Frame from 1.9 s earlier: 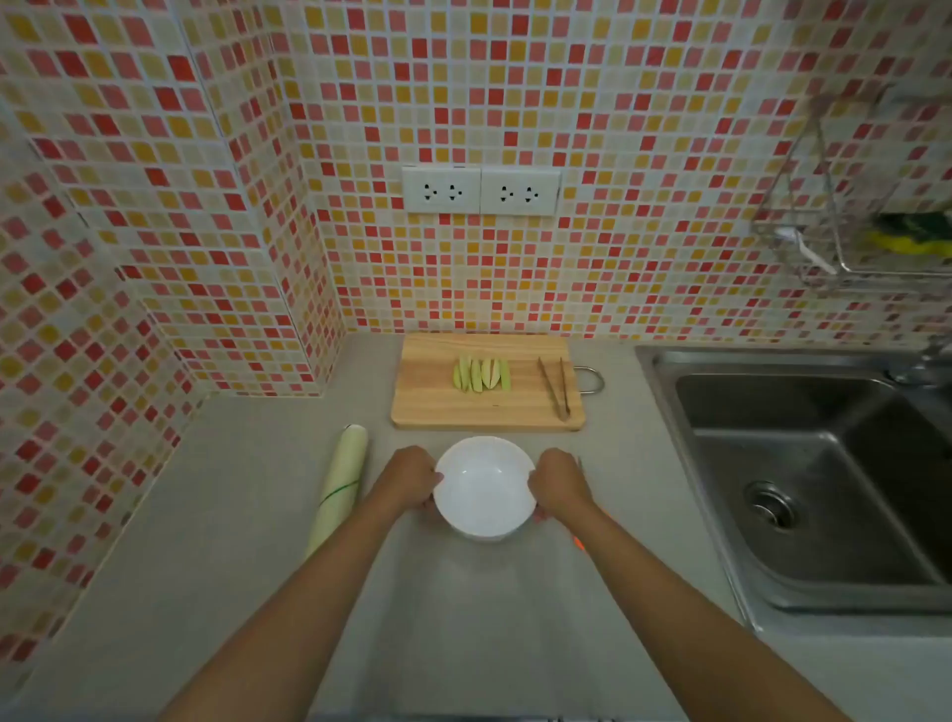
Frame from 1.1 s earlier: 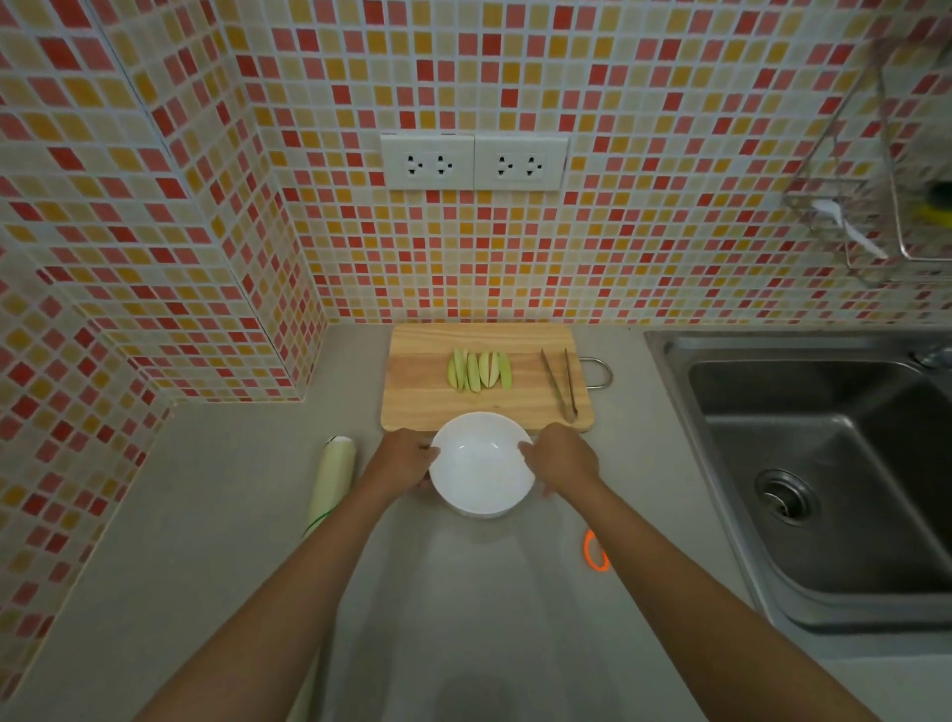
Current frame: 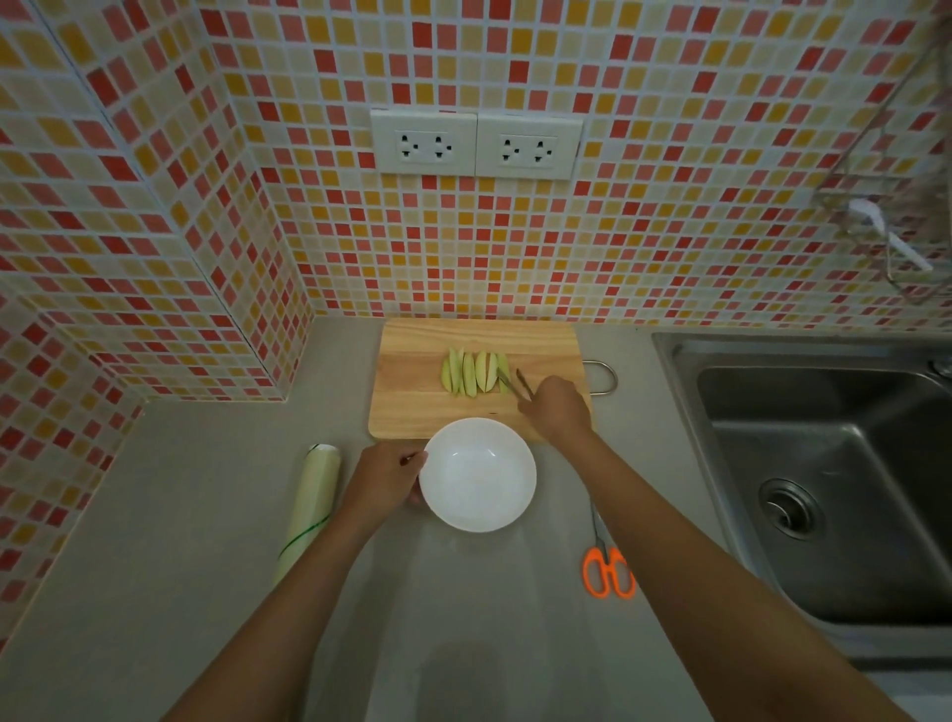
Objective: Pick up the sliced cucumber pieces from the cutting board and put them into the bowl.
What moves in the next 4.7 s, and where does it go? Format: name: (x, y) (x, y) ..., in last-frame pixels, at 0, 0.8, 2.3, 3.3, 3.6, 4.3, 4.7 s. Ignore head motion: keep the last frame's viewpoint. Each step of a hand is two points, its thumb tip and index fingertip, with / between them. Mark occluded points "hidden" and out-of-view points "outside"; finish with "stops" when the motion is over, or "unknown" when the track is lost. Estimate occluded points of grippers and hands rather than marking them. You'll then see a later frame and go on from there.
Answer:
metal tongs: (521, 390) (514, 487) (502, 393) (496, 453) (475, 391) (502, 502) (473, 395)
cucumber slice: (503, 372) (487, 463) (485, 493) stops
cucumber slice: (470, 375) (470, 375) (470, 375) (470, 375) (469, 373) (487, 471) (458, 502)
right hand: (524, 404)/(537, 411) (532, 510)/(560, 530) (506, 408)/(523, 424) (501, 469)/(525, 491) (483, 403)/(484, 412) (514, 523)/(535, 542) (477, 409)/(492, 424)

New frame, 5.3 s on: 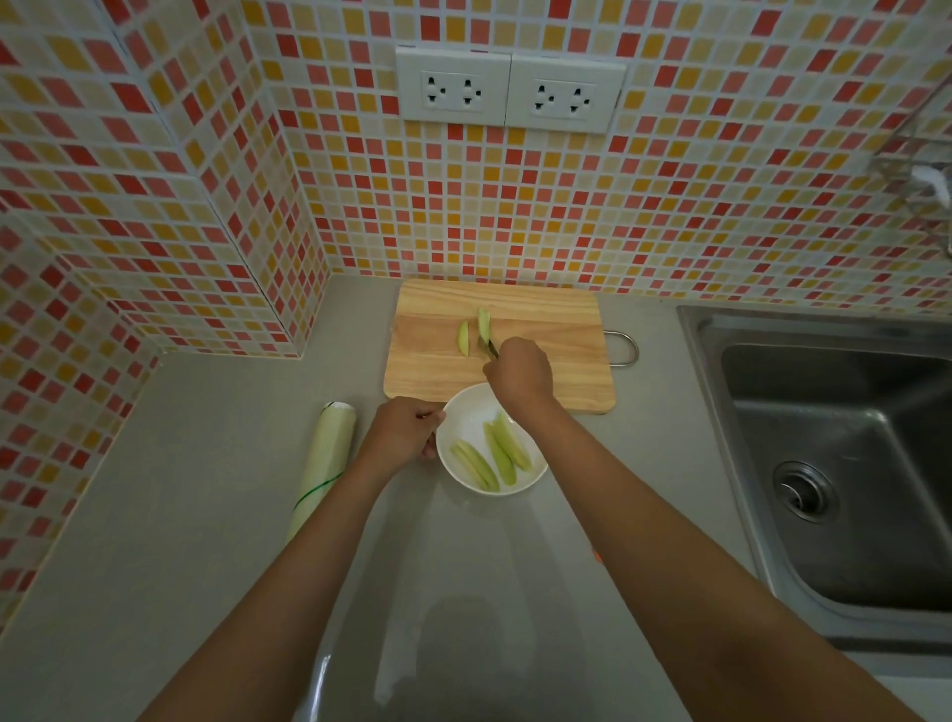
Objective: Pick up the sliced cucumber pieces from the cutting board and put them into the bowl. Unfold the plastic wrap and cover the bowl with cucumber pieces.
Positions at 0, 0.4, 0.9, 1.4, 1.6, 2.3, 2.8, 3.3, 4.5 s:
white bowl: (492, 439) (494, 438) (494, 439) (493, 440) (492, 440) (495, 440) (496, 439) (498, 453) (500, 511)
metal tongs: (492, 350) (514, 461) (496, 362) (478, 348) (503, 394) (576, 352) (574, 348) (574, 370) (574, 370)
roll of plastic wrap: (321, 475) (321, 475) (321, 475) (321, 475) (321, 475) (321, 475) (321, 475) (321, 475) (325, 453)
cucumber slice: (483, 327) (490, 416) (486, 459) stops
cucumber slice: (463, 338) (463, 338) (463, 338) (467, 334) (484, 367) (488, 431) stops
left hand: (437, 413)/(447, 430) (438, 413)/(448, 428) (439, 411)/(445, 424) (440, 411)/(448, 424) (439, 412)/(448, 419) (440, 410)/(446, 424) (436, 424)/(450, 423) (433, 447)/(456, 440) (350, 485)/(331, 469)
right hand: (502, 368)/(503, 378) (529, 481)/(552, 504) (499, 375)/(514, 390) (489, 366)/(493, 376) (513, 417)/(531, 433) (576, 365)/(589, 383) (560, 364)/(584, 368) (559, 446)/(561, 477) (562, 481)/(560, 495)

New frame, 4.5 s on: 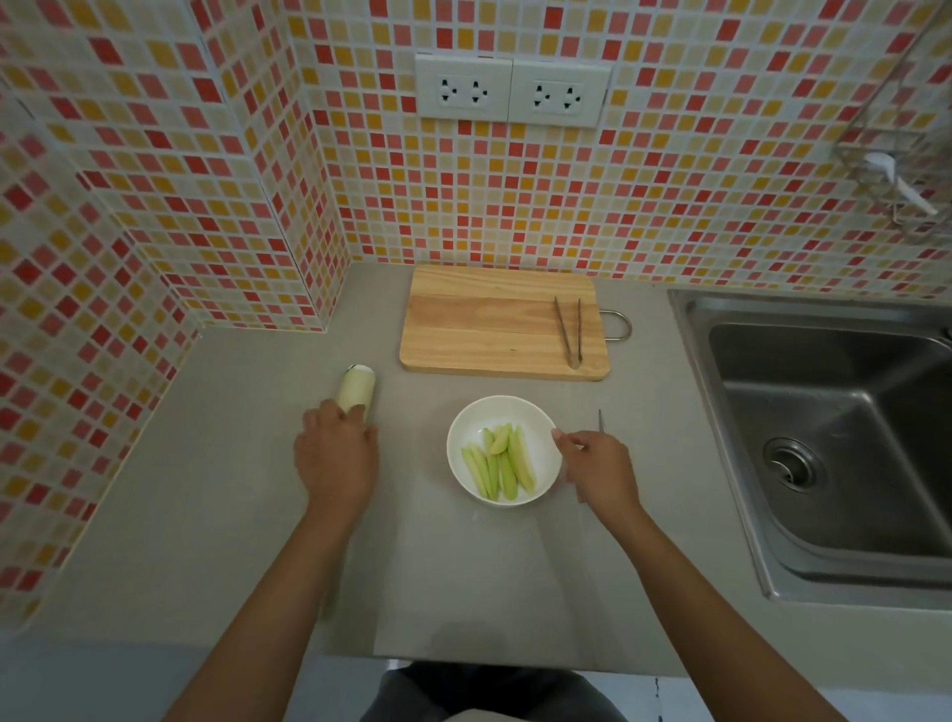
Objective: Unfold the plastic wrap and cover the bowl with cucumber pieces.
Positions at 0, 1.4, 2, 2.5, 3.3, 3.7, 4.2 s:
roll of plastic wrap: (348, 409) (460, 438) (456, 448) (456, 456) (459, 446) (464, 444) (455, 425)
left hand: (372, 430)/(355, 417) (446, 362)/(473, 379) (442, 371)/(466, 390) (453, 382)/(461, 407) (452, 368)/(464, 393) (447, 364)/(469, 387) (445, 349)/(454, 380)
right hand: (559, 425)/(558, 442) (482, 363)/(486, 372) (518, 366)/(513, 379) (479, 367)/(485, 389) (480, 400)/(483, 405) (498, 389)/(497, 399) (483, 399)/(480, 410)

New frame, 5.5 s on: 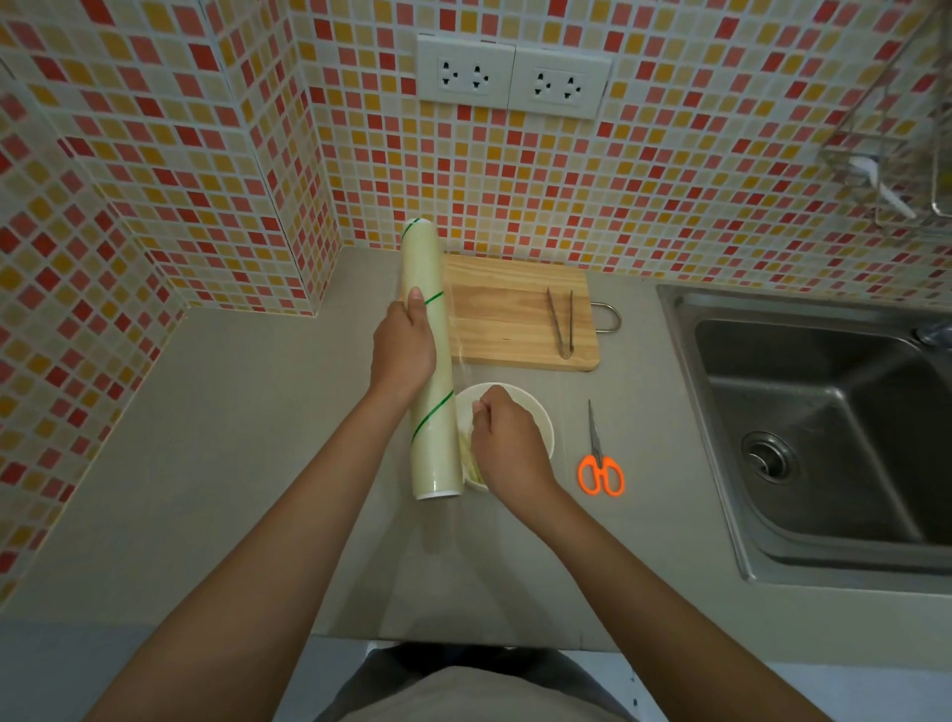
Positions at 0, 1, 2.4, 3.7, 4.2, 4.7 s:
roll of plastic wrap: (431, 360) (455, 389) (450, 424) (415, 427) (414, 433) (414, 435)
left hand: (411, 288)/(422, 319) (478, 330)/(463, 350) (465, 366)/(472, 385) (437, 380)/(433, 383) (430, 379)/(425, 384) (441, 382)/(425, 382)
right hand: (482, 397)/(482, 417) (499, 367)/(495, 389) (566, 376)/(550, 393) (589, 384)/(577, 386) (593, 386)/(584, 394) (586, 396)/(580, 408)

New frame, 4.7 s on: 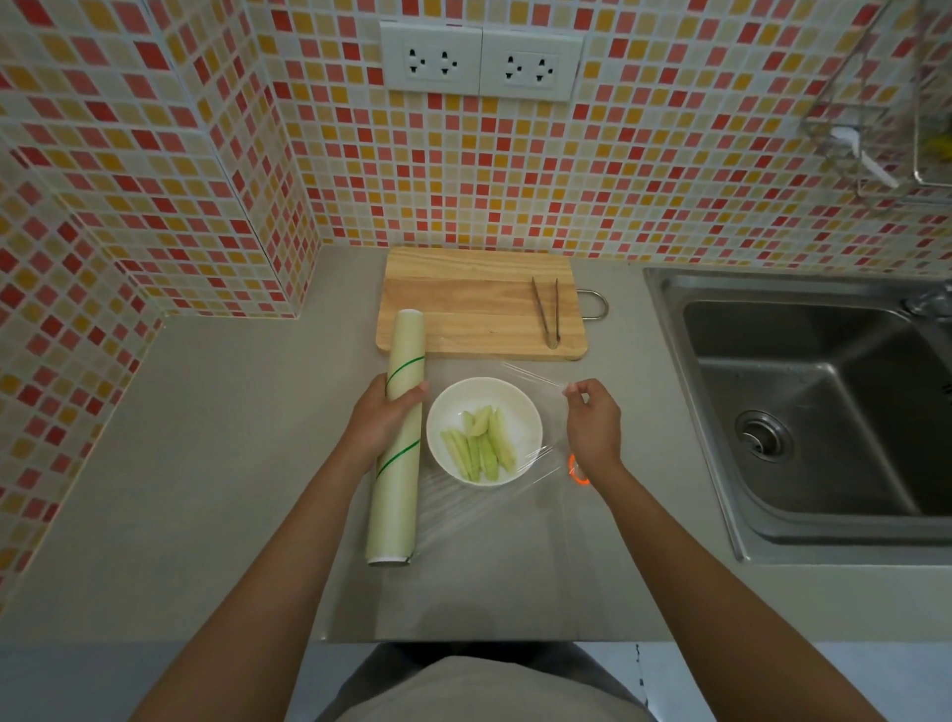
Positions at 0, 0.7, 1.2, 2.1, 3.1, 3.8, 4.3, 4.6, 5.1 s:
roll of plastic wrap: (400, 435) (401, 436) (403, 439) (403, 439) (389, 441) (375, 437) stops
left hand: (424, 380)/(409, 381) (424, 384)/(411, 384) (420, 390)/(411, 391) (422, 389)/(410, 387) (406, 383)/(401, 388) (381, 380)/(392, 388) (375, 379)/(388, 392) (371, 382)/(386, 398) (375, 381)/(387, 404)
right hand: (574, 386)/(568, 398) (566, 396)/(562, 402) (558, 401)/(561, 407) (560, 393)/(556, 407) (524, 394)/(514, 419) (522, 396)/(522, 421) (521, 395)/(514, 420) (521, 395)/(507, 420) (550, 387)/(540, 395)

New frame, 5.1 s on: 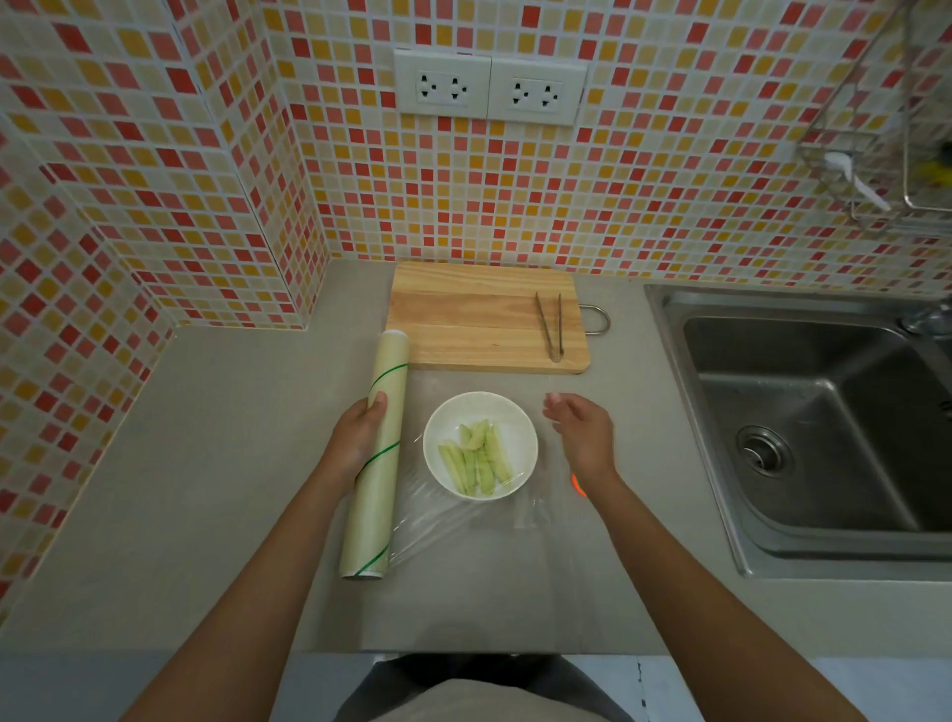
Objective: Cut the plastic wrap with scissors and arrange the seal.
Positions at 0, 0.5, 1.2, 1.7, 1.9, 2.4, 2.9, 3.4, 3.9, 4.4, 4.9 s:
orange-handled scissors: (577, 482) (589, 462) (469, 517) (407, 652) (391, 697) outside outside (310, 677) (304, 640) (296, 614) (286, 596)
right hand: (554, 399)/(544, 407) (586, 474)/(600, 471) (478, 497)/(476, 509) (420, 599)/(441, 681) (409, 623)/(430, 707) (369, 598)/(379, 678) (370, 589)/(374, 670) (375, 553)/(375, 624) (373, 533)/(373, 596) (376, 510)/(382, 576) (378, 494)/(392, 547)

